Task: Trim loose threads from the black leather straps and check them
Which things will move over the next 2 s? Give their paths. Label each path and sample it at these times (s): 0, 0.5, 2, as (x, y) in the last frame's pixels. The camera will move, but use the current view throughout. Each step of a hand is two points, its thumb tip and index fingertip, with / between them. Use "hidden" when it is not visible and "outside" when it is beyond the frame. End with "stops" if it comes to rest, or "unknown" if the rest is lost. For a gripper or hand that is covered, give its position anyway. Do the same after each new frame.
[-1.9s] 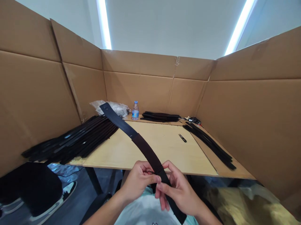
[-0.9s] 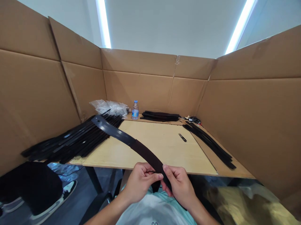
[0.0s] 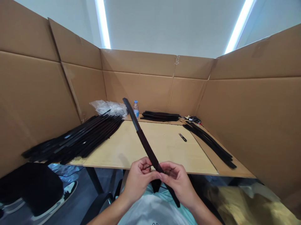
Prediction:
left hand: (164, 173)/(157, 167) (163, 176)/(160, 174) (163, 173)/(155, 168)
right hand: (159, 175)/(157, 168) (157, 183)/(162, 178) (160, 176)/(158, 162)

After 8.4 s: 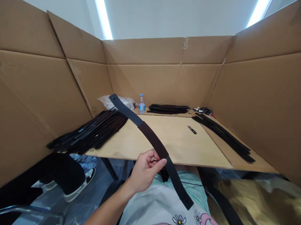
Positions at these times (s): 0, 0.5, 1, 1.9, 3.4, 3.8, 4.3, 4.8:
black leather strap with thread-wrapped middle: (153, 139) (153, 139) (152, 139) (156, 139) (165, 140) (165, 140) (159, 143) (159, 144)
left hand: (168, 159)/(161, 164) (168, 159)/(160, 164) (166, 157)/(159, 162) (170, 159)/(160, 160) (173, 163)/(166, 168) (170, 161)/(163, 167) (173, 168)/(169, 163) (173, 167)/(172, 167)

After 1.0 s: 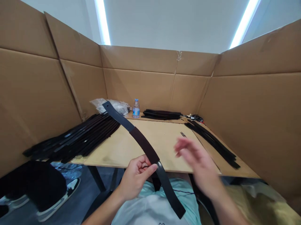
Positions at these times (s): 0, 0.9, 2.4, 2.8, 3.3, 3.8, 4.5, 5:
black leather strap with thread-wrapped middle: (145, 145) (150, 145) (158, 147) (158, 146) (152, 149) (152, 150) (151, 144) (155, 149)
left hand: (158, 164)/(151, 170) (162, 166)/(152, 167) (165, 170)/(158, 175) (162, 168)/(155, 175) (165, 176)/(162, 170) (165, 175)/(165, 175) (161, 164)/(155, 171) (165, 176)/(159, 176)

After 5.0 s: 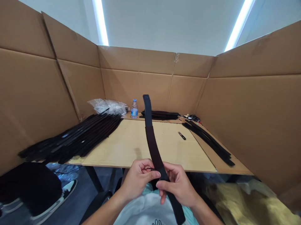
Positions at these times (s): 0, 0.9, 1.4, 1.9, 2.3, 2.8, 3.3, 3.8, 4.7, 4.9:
black leather strap with thread-wrapped middle: (153, 148) (154, 144) (148, 148) (148, 147) (149, 145) (152, 145) (149, 142) (143, 152) (155, 146) (152, 144)
left hand: (163, 174)/(157, 174) (159, 165)/(153, 172) (165, 176)/(160, 169) (161, 168)/(159, 170) (158, 162)/(154, 172) (161, 167)/(158, 174) (161, 168)/(159, 168) (163, 180)/(165, 176) (161, 170)/(156, 180) (160, 168)/(156, 179)
right hand: (155, 186)/(150, 169) (163, 164)/(156, 178) (155, 183)/(151, 169) (155, 173)/(151, 168) (162, 165)/(153, 171) (153, 181)/(154, 172) (161, 168)/(157, 165) (156, 184)/(152, 170) (154, 185)/(154, 170) (155, 175)/(155, 171)

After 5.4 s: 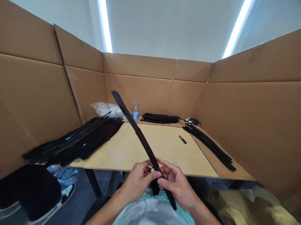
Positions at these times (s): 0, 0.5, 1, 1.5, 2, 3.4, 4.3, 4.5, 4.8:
black leather strap with thread-wrapped middle: (148, 149) (150, 148) (150, 148) (149, 149) (150, 150) (151, 150) (154, 149) (152, 145) (151, 148)
left hand: (163, 173)/(163, 170) (163, 173)/(167, 172) (163, 172)/(163, 179) (164, 172)/(166, 176) (164, 172)/(167, 175) (164, 178)/(167, 178) (161, 170)/(159, 183) (161, 168)/(161, 174) (163, 170)/(161, 158)
right hand: (158, 181)/(155, 159) (155, 183)/(155, 167) (160, 177)/(154, 172) (162, 166)/(158, 176) (164, 166)/(162, 179) (161, 186)/(153, 164) (159, 174)/(153, 174) (159, 173)/(155, 163) (163, 172)/(159, 156)

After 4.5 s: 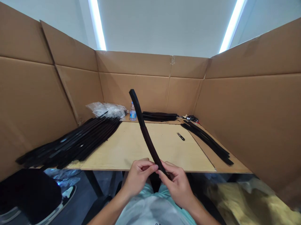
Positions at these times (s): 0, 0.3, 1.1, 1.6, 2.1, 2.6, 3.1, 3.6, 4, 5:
black leather strap with thread-wrapped middle: (149, 143) (148, 147) (145, 150) (155, 150) (157, 143) (156, 134) (141, 126) (143, 133) (143, 133) (144, 135)
plain black leather strap: hidden hidden hidden (206, 138) (203, 136) (166, 144) (176, 135) (175, 134) (175, 135) (175, 137)
left hand: (159, 166)/(159, 172) (161, 168)/(159, 156) (157, 163)/(154, 154) (161, 168)/(162, 157) (162, 160)/(164, 153) (161, 144)/(161, 140) (146, 133)/(145, 130) (147, 137)/(147, 139) (148, 139)/(148, 141) (149, 140)/(150, 140)
right hand: (157, 171)/(152, 161) (161, 170)/(157, 154) (159, 167)/(159, 165) (208, 140)/(210, 139) (203, 138)/(204, 139) (169, 153)/(169, 164) (174, 139)/(175, 139) (175, 141)/(178, 139) (175, 140)/(178, 139) (150, 142)/(151, 143)

